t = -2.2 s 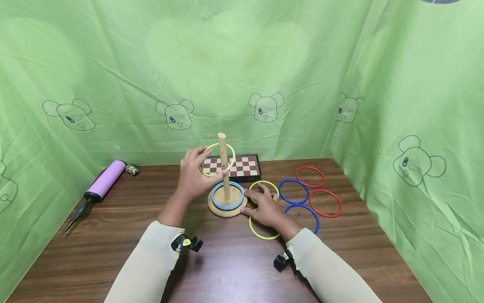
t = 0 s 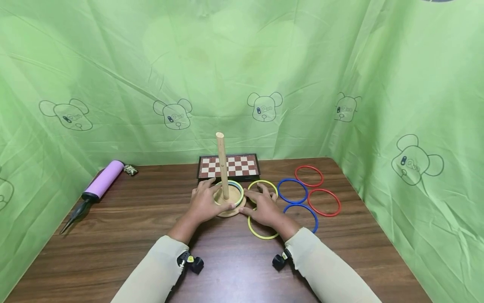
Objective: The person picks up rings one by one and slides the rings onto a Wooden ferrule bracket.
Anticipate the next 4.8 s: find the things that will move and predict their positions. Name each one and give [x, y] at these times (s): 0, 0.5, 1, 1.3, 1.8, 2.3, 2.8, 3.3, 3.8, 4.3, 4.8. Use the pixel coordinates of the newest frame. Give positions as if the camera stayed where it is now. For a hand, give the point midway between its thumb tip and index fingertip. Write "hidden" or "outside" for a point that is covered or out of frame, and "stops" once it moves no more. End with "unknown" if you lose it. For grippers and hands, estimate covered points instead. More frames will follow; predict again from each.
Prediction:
yellow ring: [262, 191] [262, 191] [262, 191] [262, 191] [262, 192] [262, 191] [261, 187] [256, 181] [252, 170] [251, 155] [242, 134]
left hand: [226, 195] [211, 200] unknown
right hand: [239, 201] [241, 201] [260, 191] [261, 192] [259, 194] [258, 197] [258, 189] [254, 182] [250, 170] [250, 153] [241, 132]

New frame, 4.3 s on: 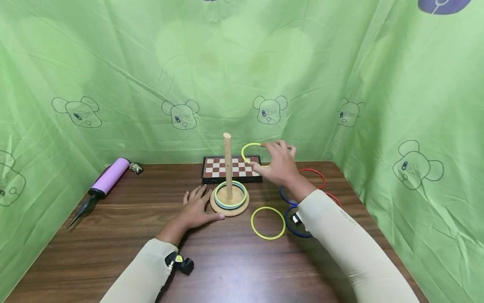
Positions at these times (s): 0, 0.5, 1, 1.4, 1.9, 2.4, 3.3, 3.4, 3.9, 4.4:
yellow ring: [256, 156] [249, 134] [233, 137] [233, 154] [232, 170] [232, 183] [231, 189] stops
right hand: [255, 154] [248, 133] [232, 136] [231, 153] [230, 170] [229, 181] [228, 188] [228, 188] [227, 190] [226, 191]

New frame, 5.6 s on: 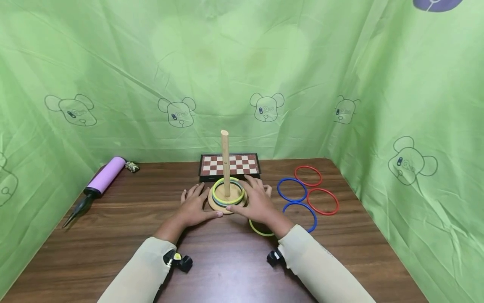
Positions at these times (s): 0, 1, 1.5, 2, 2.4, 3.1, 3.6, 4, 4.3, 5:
yellow ring: [266, 220] [266, 220] [266, 219] [266, 219] [266, 220] [262, 215] [263, 208] [262, 198] [259, 184] [256, 158]
right hand: [231, 195] [257, 213] [264, 220] [265, 225] [265, 226] [261, 220] [260, 212] [258, 201] [256, 186] [254, 157]

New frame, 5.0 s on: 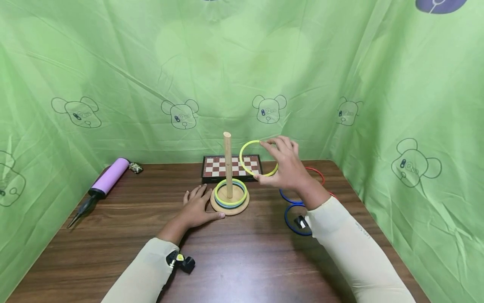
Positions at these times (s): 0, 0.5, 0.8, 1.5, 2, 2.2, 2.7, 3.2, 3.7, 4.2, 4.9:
yellow ring: [259, 159] [253, 143] [242, 139] [231, 157] [234, 178] [235, 183] [232, 187] [231, 189] stops
right hand: [257, 159] [251, 144] [239, 139] [230, 157] [230, 177] [232, 181] [229, 188] [227, 191] [227, 191] [227, 191] [245, 191]

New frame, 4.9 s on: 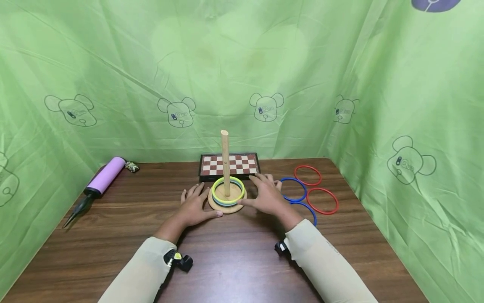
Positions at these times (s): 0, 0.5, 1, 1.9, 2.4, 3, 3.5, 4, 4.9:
dark blue ring: [292, 189] [292, 189] [292, 189] [292, 190] [292, 191] [283, 188] [275, 189] [270, 185] [259, 152]
right hand: [242, 189] [261, 188] [279, 186] [288, 189] [288, 191] [280, 188] [271, 191] [266, 185] [254, 152]

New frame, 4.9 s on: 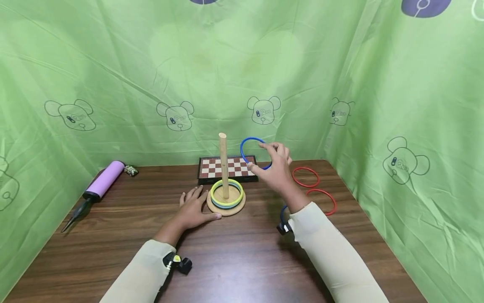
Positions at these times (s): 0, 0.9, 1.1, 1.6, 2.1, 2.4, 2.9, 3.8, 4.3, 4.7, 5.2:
dark blue ring: [257, 154] [232, 141] [229, 147] [227, 166] [226, 178] [226, 182] [226, 189] stops
right hand: [252, 154] [228, 144] [225, 149] [223, 166] [222, 180] [220, 185] [222, 190] [222, 191] [222, 191] [223, 191] [234, 193]

